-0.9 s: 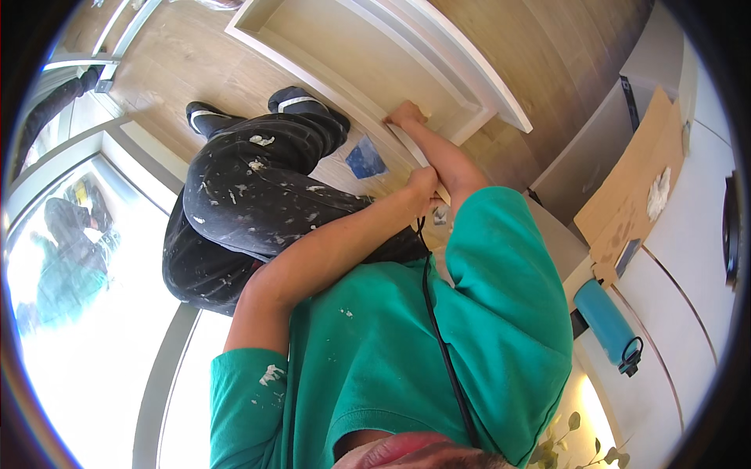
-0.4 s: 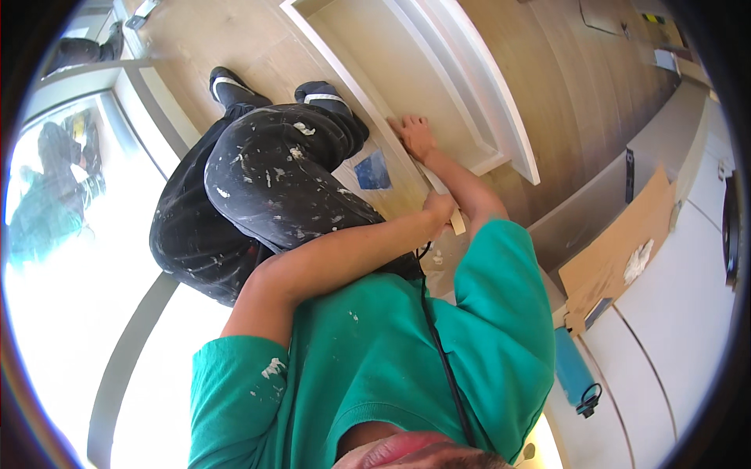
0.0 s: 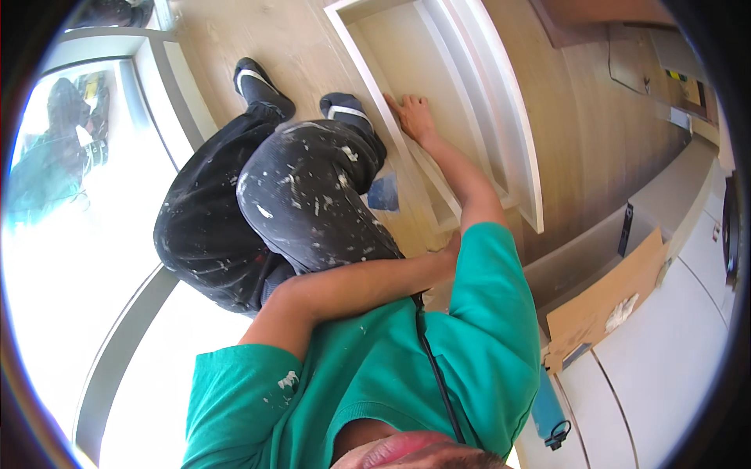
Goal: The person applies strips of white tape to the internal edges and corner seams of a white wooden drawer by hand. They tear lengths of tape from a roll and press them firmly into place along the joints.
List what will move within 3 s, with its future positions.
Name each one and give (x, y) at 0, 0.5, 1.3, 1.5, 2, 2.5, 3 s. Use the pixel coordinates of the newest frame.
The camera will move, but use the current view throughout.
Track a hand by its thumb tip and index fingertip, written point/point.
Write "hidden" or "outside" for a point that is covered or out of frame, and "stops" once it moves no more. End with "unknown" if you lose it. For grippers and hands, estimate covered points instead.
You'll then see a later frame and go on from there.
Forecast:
left hand: (479, 245)/(484, 250) (465, 235)/(469, 236) (452, 210)/(457, 211) (452, 214)/(458, 215) stops
right hand: (403, 111)/(386, 94) (381, 73)/(369, 61) (429, 182)/(439, 185) (428, 186)/(440, 187) stops

